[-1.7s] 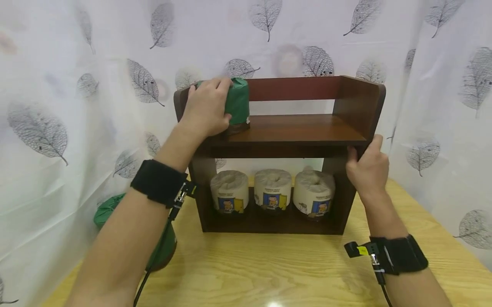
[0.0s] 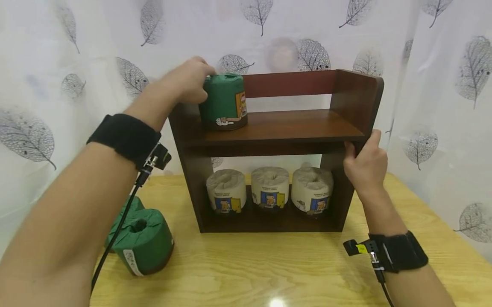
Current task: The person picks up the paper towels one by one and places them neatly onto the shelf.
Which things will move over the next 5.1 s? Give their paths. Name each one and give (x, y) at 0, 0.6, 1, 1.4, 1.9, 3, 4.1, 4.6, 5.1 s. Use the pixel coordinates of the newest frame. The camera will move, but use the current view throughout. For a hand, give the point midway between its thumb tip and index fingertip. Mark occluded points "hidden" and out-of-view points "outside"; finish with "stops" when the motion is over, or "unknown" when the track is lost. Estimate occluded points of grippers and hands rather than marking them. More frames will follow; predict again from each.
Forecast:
left hand: (209, 78) (236, 80) (234, 77) (224, 75) (221, 83) (216, 74) (192, 172) (177, 194) (172, 211)

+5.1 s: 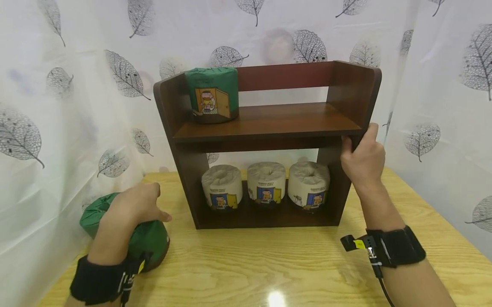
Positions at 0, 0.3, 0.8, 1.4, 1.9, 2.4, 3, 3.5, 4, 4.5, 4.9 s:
green-wrapped paper roll: (141, 240) (141, 239) (146, 233) (152, 224) (152, 224) (156, 222) (156, 193) (141, 162) (129, 150) (109, 140) (108, 132)
left hand: (164, 209) (155, 214) (172, 209) (178, 214) (178, 214) (181, 208) (173, 181) (165, 157) (157, 148) (136, 145) (139, 141)

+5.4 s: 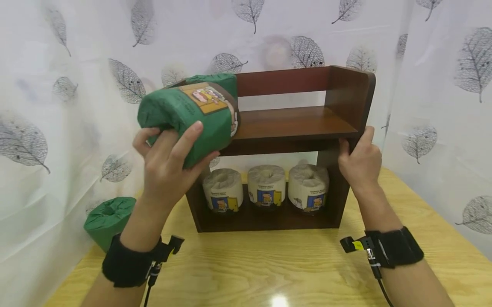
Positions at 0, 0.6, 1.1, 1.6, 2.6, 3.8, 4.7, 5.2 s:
green-wrapped paper roll: (188, 119) (232, 104) (248, 92) (250, 87) (258, 93) (261, 97) stops
left hand: (208, 140) (254, 120) (273, 98) (277, 88) (281, 79) (270, 82) (270, 76) (283, 77)

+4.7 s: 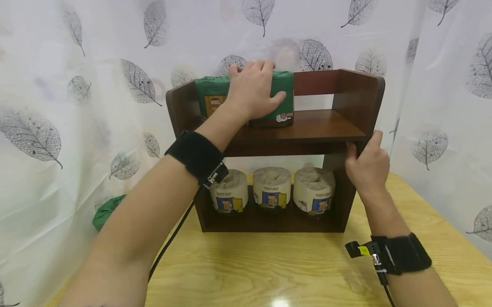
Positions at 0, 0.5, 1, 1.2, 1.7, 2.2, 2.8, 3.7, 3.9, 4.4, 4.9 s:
left hand: (279, 79) (292, 80) (285, 88) (283, 86) (277, 85) (271, 84) (271, 83) (249, 88) (238, 90) (209, 102) (181, 123)

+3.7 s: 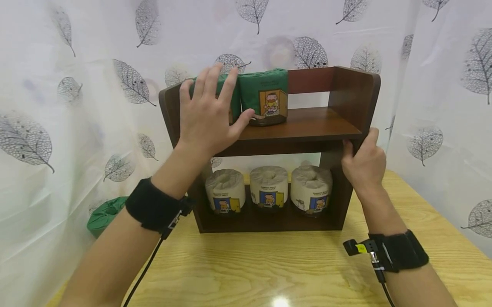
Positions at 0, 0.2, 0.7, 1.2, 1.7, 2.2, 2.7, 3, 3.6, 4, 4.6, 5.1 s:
green-wrapped paper roll: (118, 223) (118, 223) (118, 223) (118, 223) (118, 223) (118, 223) (118, 223) (118, 223) (118, 223) (121, 220) (125, 213) (137, 193)
left hand: (243, 87) (232, 90) (202, 102) (174, 124) (147, 141) (143, 143) (142, 156) (139, 168) (133, 200) (137, 206) (138, 198) (142, 176)

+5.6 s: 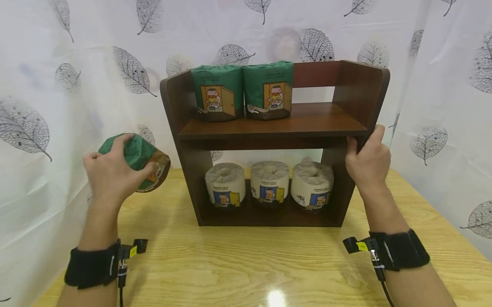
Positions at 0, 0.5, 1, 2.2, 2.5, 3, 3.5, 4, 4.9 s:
green-wrapped paper roll: (135, 163) (124, 147) (112, 139) (169, 126) (193, 118) (228, 104) (269, 95) (306, 89) (330, 79)
left hand: (140, 149) (132, 137) (123, 131) (193, 129) (217, 122) (256, 109) (296, 107) (329, 99) (351, 80)

